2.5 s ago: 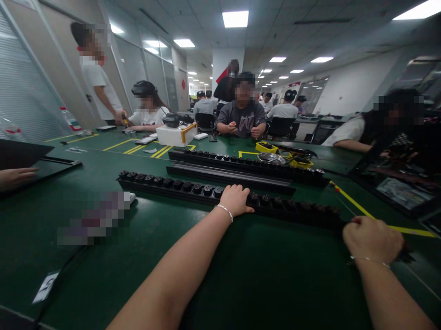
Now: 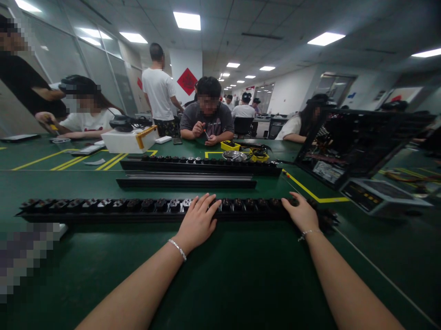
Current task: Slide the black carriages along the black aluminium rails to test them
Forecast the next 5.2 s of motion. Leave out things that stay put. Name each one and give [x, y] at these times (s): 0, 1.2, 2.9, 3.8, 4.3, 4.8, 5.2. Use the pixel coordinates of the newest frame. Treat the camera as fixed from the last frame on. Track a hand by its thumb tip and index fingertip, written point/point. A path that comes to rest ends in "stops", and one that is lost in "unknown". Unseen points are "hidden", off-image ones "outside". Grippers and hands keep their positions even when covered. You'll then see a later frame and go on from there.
black wheeled carriage: [293, 202] [296, 203] hidden [304, 192] [311, 194] [315, 196] [306, 191]
right hand: [282, 199]/[289, 195] [299, 197]/[293, 196] unknown

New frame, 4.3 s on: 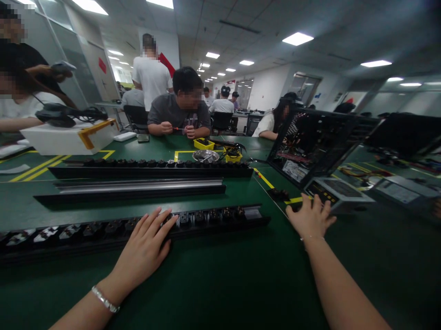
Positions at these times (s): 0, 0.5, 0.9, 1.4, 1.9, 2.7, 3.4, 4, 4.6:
black wheeled carriage: [240, 213] [240, 213] [240, 213] [240, 213] [241, 213] [246, 212] [259, 209] [266, 208] [269, 209]
left hand: [168, 238]/[177, 218] [168, 239]/[177, 218] [168, 239]/[177, 218] [167, 238]/[177, 218] [200, 288]/[213, 258] [195, 251]/[198, 225] [188, 247]/[193, 224] stops
right hand: [288, 205]/[300, 195] [279, 203]/[288, 196] [274, 195]/[276, 187] [284, 189]/[287, 183] [237, 212]/[241, 206] [240, 211]/[244, 205] [254, 210]/[258, 197] [258, 208]/[262, 202] [262, 208]/[264, 204]

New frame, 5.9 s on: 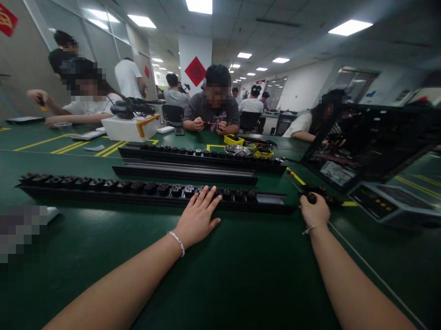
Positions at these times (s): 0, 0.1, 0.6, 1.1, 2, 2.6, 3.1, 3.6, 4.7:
black wheeled carriage: [315, 195] [315, 195] [303, 186] hidden hidden hidden hidden hidden hidden
left hand: [220, 219]/[222, 196] [220, 218]/[222, 197] [219, 217]/[222, 197] [219, 218]/[222, 196] [217, 221]/[220, 199] [219, 223]/[223, 202] [219, 224]/[226, 204] [222, 230]/[230, 212] [222, 230]/[231, 214]

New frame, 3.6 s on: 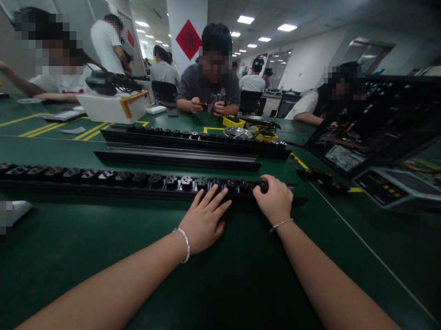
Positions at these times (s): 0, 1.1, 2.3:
black wheeled carriage: [264, 186] [268, 187] [273, 188]
right hand: [259, 187]/[261, 178] [263, 188]/[265, 181] [267, 188]/[272, 184]

